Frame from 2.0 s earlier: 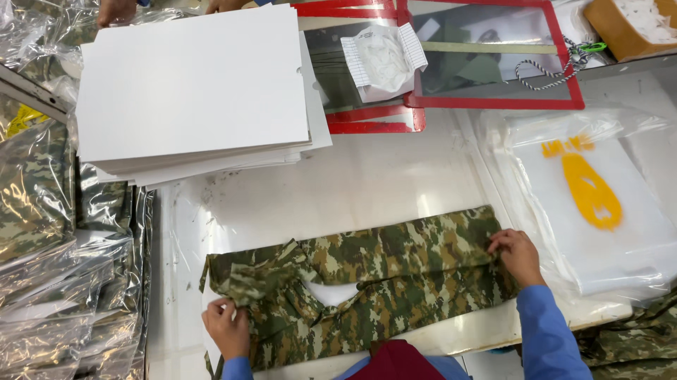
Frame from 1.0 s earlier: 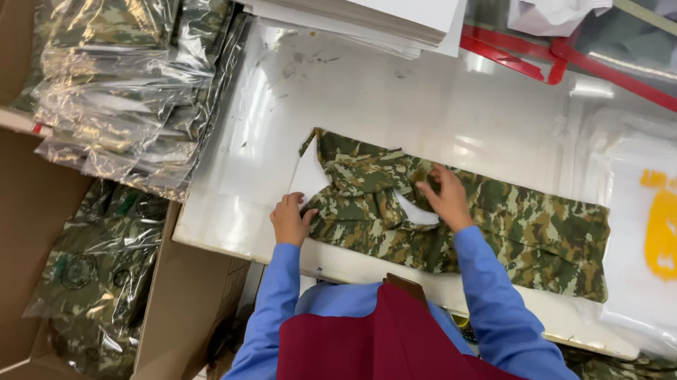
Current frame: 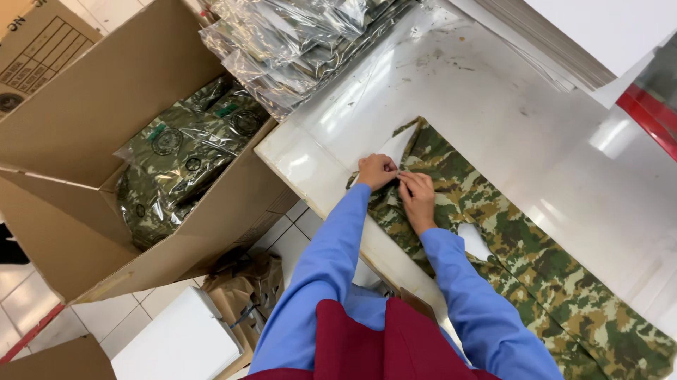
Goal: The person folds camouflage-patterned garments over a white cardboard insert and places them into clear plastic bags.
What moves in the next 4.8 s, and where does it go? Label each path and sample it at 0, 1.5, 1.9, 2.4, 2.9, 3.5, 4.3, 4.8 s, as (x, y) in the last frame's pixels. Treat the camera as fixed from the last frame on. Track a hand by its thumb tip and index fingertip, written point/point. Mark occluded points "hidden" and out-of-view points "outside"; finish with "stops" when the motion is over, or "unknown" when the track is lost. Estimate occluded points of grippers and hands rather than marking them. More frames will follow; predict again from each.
camouflage shirt: (508, 259) (499, 255) (494, 239) (491, 235) (514, 232) (510, 226) (517, 242) (488, 228)
white cardboard insert: (471, 241) (481, 235) (475, 219) (476, 220) (406, 120) hidden hidden (461, 200)
left hand: (407, 175)/(402, 173) (400, 167)/(393, 169) (403, 149)/(395, 149) (400, 151)/(396, 150) (399, 153)/(393, 152) (396, 150)/(392, 149) (401, 149)/(396, 147) (382, 145)/(376, 133)
right hand: (402, 181)/(396, 175) outside outside outside (440, 176)/(430, 169) (399, 136)/(395, 138) (401, 148)/(402, 142) (575, 281)/(617, 291)

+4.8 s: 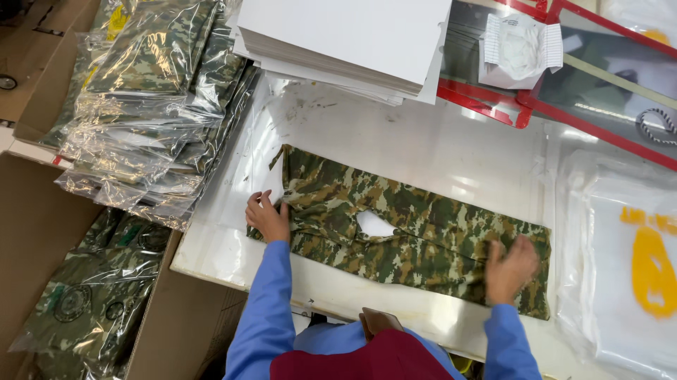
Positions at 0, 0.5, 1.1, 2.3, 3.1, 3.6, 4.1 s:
camouflage shirt: (407, 234) (397, 240) (382, 233) (391, 202) stops
white cardboard insert: (373, 224) (372, 229) hidden (385, 274) (380, 271) stops
clear plastic bag with yellow emblem: (635, 269) (635, 269) (635, 269) (641, 292) (621, 269) (399, 204) (380, 204)
left hand: (287, 207)/(276, 200) (353, 268)/(332, 244) (390, 317)/(378, 296) (333, 247)/(318, 258) (317, 254)/(303, 236) (367, 234)/(368, 232) (362, 255)/(347, 259)
right hand: (489, 242)/(518, 234) (520, 248)/(520, 249) (345, 277)/(342, 234) (580, 271)/(593, 272) (635, 250)/(624, 268) (363, 207)/(356, 199) (359, 252)/(359, 254)

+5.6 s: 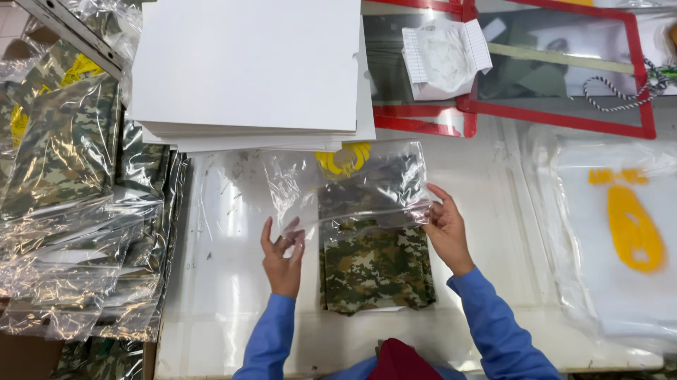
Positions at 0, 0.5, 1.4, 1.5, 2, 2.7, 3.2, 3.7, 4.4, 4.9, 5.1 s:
camouflage shirt: (376, 243) (376, 243) (382, 268) (380, 269) (380, 270) (382, 275) (395, 276) (374, 288) outside outside outside
clear plastic bag with yellow emblem: (349, 190) (362, 149) (325, 197) (322, 200) (337, 184) (373, 213) (393, 274) (374, 288) outside outside outside
left hand: (303, 243)/(273, 223) (311, 158)/(312, 143) (326, 304)/(310, 270) (335, 291)/(321, 256) (402, 187)/(401, 182) (328, 271)/(331, 248) (348, 371)/(347, 346) (335, 353)/(329, 329) outside outside outside
right hand: (419, 222)/(429, 194) (404, 143)/(406, 141) (389, 199)/(407, 181) (391, 206)/(416, 184) (399, 213)/(425, 186) (435, 253)/(426, 251) (455, 364)/(450, 358) (459, 293)/(455, 271) (436, 276)/(438, 263) outside (108, 281)/(93, 269)

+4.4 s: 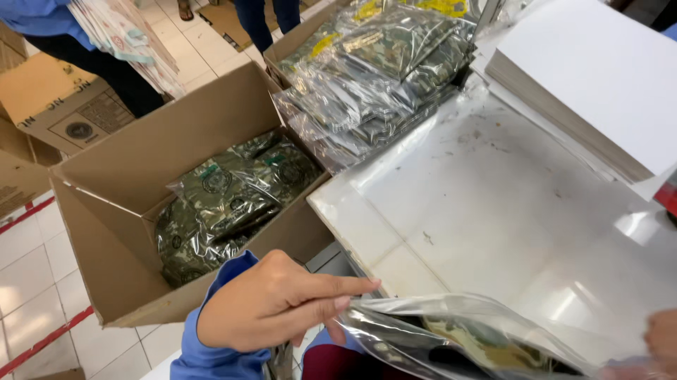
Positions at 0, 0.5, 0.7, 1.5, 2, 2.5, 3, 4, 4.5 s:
camouflage shirt: (471, 343) (388, 7) (382, 43) (398, 46) hidden hidden hidden (425, 111) (425, 111)
clear plastic bag with yellow emblem: (471, 332) (387, 5) (375, 46) (393, 49) hidden hidden hidden (426, 117) (426, 117)
left hand: (344, 302)/(380, 280) (303, 10)/outside (320, 80)/(307, 70) (393, 122)/(388, 89) (435, 297)/(454, 272) outside outside outside (360, 353)/(349, 325)
right hand: (606, 332)/(606, 331) (481, 24)/(477, 25) (398, 118)/(399, 105) (399, 263)/(409, 251) (459, 365)/(464, 354) outside outside outside outside

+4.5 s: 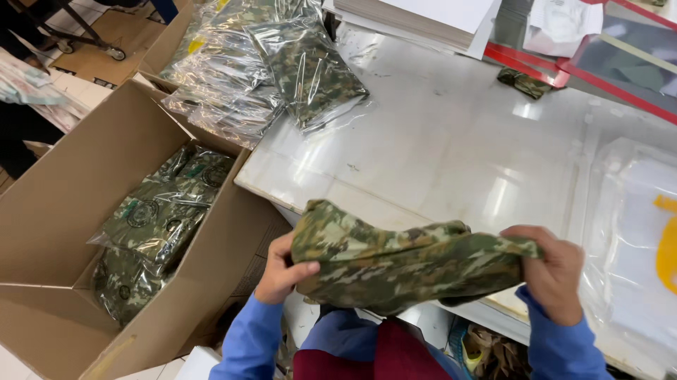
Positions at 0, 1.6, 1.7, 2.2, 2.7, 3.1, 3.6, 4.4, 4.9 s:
camouflage shirt: (310, 72) outside outside outside outside outside outside outside (299, 14)
clear plastic bag with yellow emblem: (312, 76) outside outside outside outside outside outside outside (296, 18)
camouflage shirt: (407, 264) (418, 196) (410, 175) (379, 187) (419, 126) (427, 167) (426, 179) (423, 177) (420, 158)
left hand: (322, 268)/(307, 255) (256, 45)/(239, 25) (279, 45)/(263, 18) (315, 127)/(333, 125) (252, 50)/(274, 41) (357, 174)/(366, 164) (288, 116)/(289, 92) (290, 61)/(307, 43) (373, 90)/(362, 68)
right hand: (525, 245)/(505, 239) (421, 158)/(420, 146) (413, 141)/(409, 128) (435, 207)/(455, 208) outside/(670, 204) (484, 222)/(495, 211) (475, 218)/(503, 215) (478, 208)/(499, 206) (494, 141)/(515, 133)

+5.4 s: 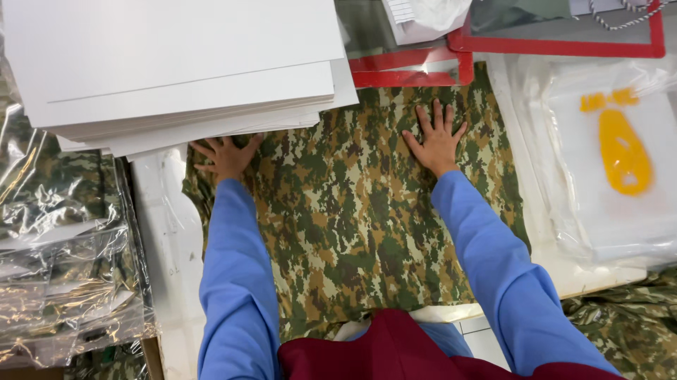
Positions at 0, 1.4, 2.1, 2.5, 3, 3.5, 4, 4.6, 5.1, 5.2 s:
white cardboard insert: hidden hidden hidden hidden hidden (151, 32) (172, 9) (270, 15) (181, 272) (150, 266)
left hand: (260, 138)/(222, 132) (312, 309)/(268, 281) (309, 312)/(307, 296) (345, 301)/(301, 269) (345, 279)/(315, 251) (331, 280)/(304, 253) (332, 279)/(309, 250) (337, 275)/(318, 245) (258, 298)/(202, 291) (256, 298)/(203, 266)
right hand: (401, 134)/(416, 107) (482, 277)/(515, 249) (476, 285)/(512, 260) (500, 271)/(529, 250) (280, 110)/(263, 65) (296, 113)/(291, 107) (343, 73)/(290, 70) (344, 94)/(351, 84) (328, 361)/(324, 353) (354, 354)/outside

